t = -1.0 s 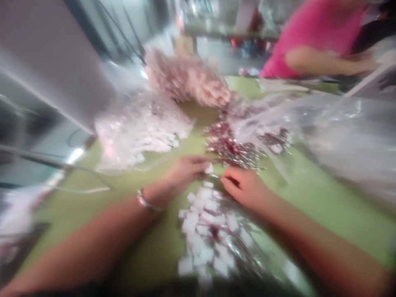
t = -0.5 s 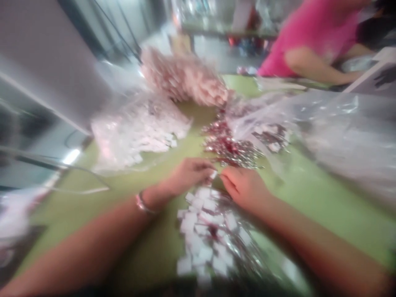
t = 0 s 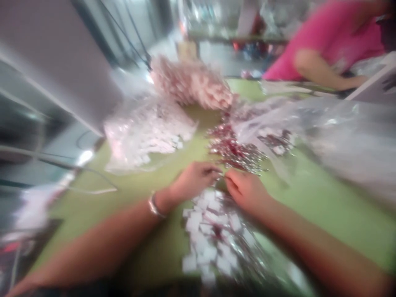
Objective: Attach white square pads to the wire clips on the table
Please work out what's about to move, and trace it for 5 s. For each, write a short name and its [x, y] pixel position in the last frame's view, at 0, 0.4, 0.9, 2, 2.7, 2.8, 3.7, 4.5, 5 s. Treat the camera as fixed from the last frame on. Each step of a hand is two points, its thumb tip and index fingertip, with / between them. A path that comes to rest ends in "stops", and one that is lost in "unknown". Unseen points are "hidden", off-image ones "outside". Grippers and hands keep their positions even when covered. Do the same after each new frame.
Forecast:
white square pad: [219, 176] [214, 179] [211, 185] hidden hidden hidden hidden hidden hidden
white square pad: hidden hidden hidden [207, 158] [212, 166] [212, 167] [215, 170] [218, 172] [216, 183]
metal wire clip: hidden hidden hidden [225, 163] [218, 174] [218, 173] [221, 173] [225, 176] hidden
left hand: [218, 175]/[221, 174] [198, 150]/[198, 143] [181, 150]/[183, 151] [210, 160]/[212, 153] [213, 163]/[213, 163] [214, 164]/[213, 163] [216, 168]/[214, 170] [201, 153]/[199, 144] [179, 150]/[179, 151]
right hand: [228, 179]/[228, 186] [223, 179]/[223, 184] [227, 170]/[217, 163] [232, 164]/[227, 166] [225, 177]/[224, 184] [225, 176]/[224, 183] [225, 178]/[227, 185] [226, 177]/[226, 182] [235, 170]/[236, 176]

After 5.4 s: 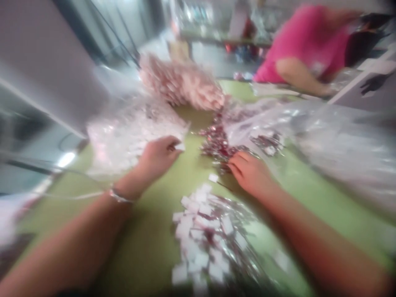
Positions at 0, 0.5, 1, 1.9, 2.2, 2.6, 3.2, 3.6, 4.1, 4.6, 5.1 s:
white square pad: [180, 147] [204, 166] [208, 171] [208, 186] hidden hidden hidden hidden hidden hidden hidden
metal wire clip: [226, 165] [217, 171] [217, 174] [215, 192] hidden hidden hidden hidden hidden hidden hidden
white square pad: hidden hidden hidden hidden [181, 164] [208, 169] [208, 168] [205, 165] [209, 172] [208, 170] [212, 176]
metal wire clip: hidden hidden hidden hidden hidden [229, 168] [218, 172] [215, 177] [216, 177] [215, 178] [219, 179]
left hand: [181, 152]/[181, 146] [204, 166]/[204, 162] [207, 173]/[209, 168] [170, 165]/[164, 168] [182, 165]/[182, 166] [210, 168]/[209, 170] [210, 170]/[211, 165] [206, 163]/[205, 168] [212, 172]/[217, 169] [210, 171]/[211, 165] [212, 178]/[212, 173]
right hand: [232, 165]/[229, 168] [226, 175]/[225, 179] [224, 177]/[224, 181] [217, 190]/[219, 197] [232, 172]/[233, 177] [234, 168]/[234, 171] [224, 175]/[221, 179] [220, 180]/[223, 190] [221, 177]/[227, 189] [222, 180]/[229, 192] [223, 182]/[226, 191]

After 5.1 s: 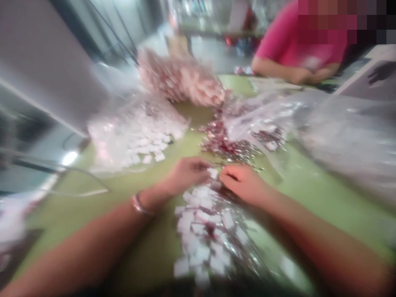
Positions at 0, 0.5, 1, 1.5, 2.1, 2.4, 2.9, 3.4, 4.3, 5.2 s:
white square pad: [213, 172] [209, 178] [213, 182] hidden hidden hidden hidden hidden hidden hidden
metal wire clip: [219, 175] [216, 183] hidden hidden hidden hidden hidden hidden hidden hidden
white square pad: hidden hidden hidden [161, 156] [199, 160] [206, 166] [205, 166] [209, 170] hidden hidden
metal wire clip: hidden hidden hidden [231, 167] [222, 166] [217, 170] [215, 172] [218, 176] hidden hidden
metal wire clip: hidden hidden hidden hidden hidden hidden hidden hidden [228, 165] [214, 165]
left hand: [212, 174]/[212, 169] [195, 161]/[195, 150] [171, 147]/[174, 150] [155, 159]/[163, 156] [202, 164]/[200, 159] [209, 172]/[207, 164] [208, 172]/[206, 163] [211, 175]/[208, 167] [154, 153]/[152, 156] [202, 160]/[204, 152]
right hand: [223, 178]/[227, 186] [217, 185]/[220, 194] [235, 164]/[234, 168] [237, 170]/[238, 175] [228, 169]/[228, 173] [223, 173]/[222, 179] [221, 175]/[225, 186] [221, 175]/[225, 182] [235, 165]/[233, 172] [223, 174]/[224, 178]

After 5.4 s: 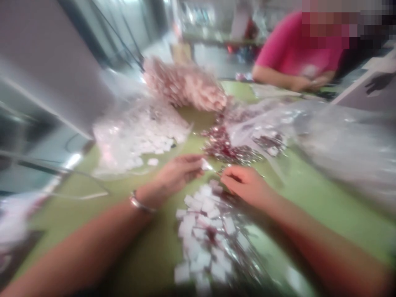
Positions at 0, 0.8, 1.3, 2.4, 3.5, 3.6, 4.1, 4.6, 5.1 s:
white square pad: [205, 164] [209, 177] [214, 177] hidden hidden hidden hidden hidden hidden
metal wire clip: [216, 172] [217, 178] [220, 179] hidden hidden hidden hidden hidden hidden
white square pad: [153, 162] [153, 162] [153, 162] [154, 162] [211, 171] [210, 171] [213, 174] [212, 182] hidden
metal wire clip: hidden hidden hidden [231, 168] [221, 171] [220, 171] [221, 175] [219, 182] hidden
left hand: [205, 164]/[207, 161] [212, 176]/[211, 174] [214, 175]/[212, 173] [152, 167]/[151, 166] [211, 172]/[215, 162] [211, 172]/[214, 166] [212, 172]/[214, 171] [213, 180]/[216, 178] [158, 153]/[159, 151]
right hand: [224, 179]/[228, 189] [223, 179]/[221, 182] [223, 179]/[221, 183] [235, 169]/[234, 176] [228, 172]/[224, 175] [228, 173]/[223, 176] [228, 176]/[225, 182] [223, 182]/[226, 191] [237, 171]/[236, 172]

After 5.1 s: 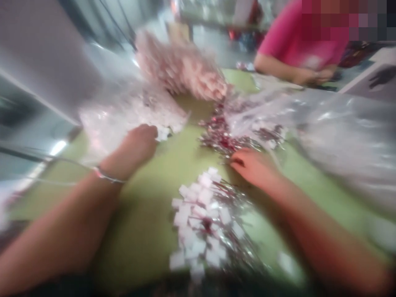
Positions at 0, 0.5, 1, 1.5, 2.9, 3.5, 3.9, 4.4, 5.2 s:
white square pad: hidden [172, 140] [201, 155] [208, 165] [209, 167] [211, 169] [211, 171] hidden hidden
metal wire clip: hidden [221, 163] [216, 166] [216, 173] [216, 174] [215, 175] [216, 176] hidden hidden
left hand: [152, 142]/[154, 140] [171, 144]/[174, 140] [203, 159]/[202, 153] [211, 168]/[211, 163] [208, 165]/[212, 163] [214, 170]/[212, 167] [214, 169]/[215, 167] [178, 142]/[179, 143] [166, 148]/[169, 149]
right hand: [235, 162]/[233, 164] [228, 166]/[227, 169] [223, 168]/[224, 177] [221, 175]/[224, 183] [221, 177]/[223, 186] [216, 174]/[218, 183] [213, 173]/[219, 181] [234, 160]/[237, 168] [230, 160]/[228, 164]

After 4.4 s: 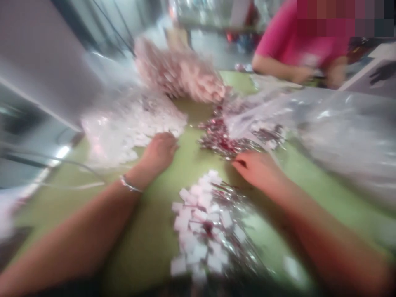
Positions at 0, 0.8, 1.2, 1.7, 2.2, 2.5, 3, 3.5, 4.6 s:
white square pad: hidden [166, 149] [183, 148] [206, 169] [209, 175] [208, 174] [214, 176] hidden hidden
metal wire clip: hidden hidden [219, 166] [216, 171] [215, 177] [216, 179] hidden hidden hidden
white square pad: hidden hidden hidden hidden hidden hidden hidden [205, 162] [213, 174]
metal wire clip: hidden hidden hidden hidden hidden hidden hidden [221, 164] [219, 176]
left hand: [177, 145]/[179, 146] [166, 152]/[169, 152] [185, 153]/[186, 147] [206, 170]/[208, 164] [213, 178]/[210, 173] [200, 160]/[202, 153] [173, 144]/[176, 143] [208, 166]/[208, 159] [214, 176]/[210, 173]
right hand: [234, 162]/[237, 169] [230, 162]/[229, 165] [224, 169]/[222, 175] [223, 170]/[220, 174] [218, 176]/[222, 185] [216, 180]/[221, 188] [232, 167]/[233, 171] [225, 166]/[225, 171] [222, 172]/[223, 181]

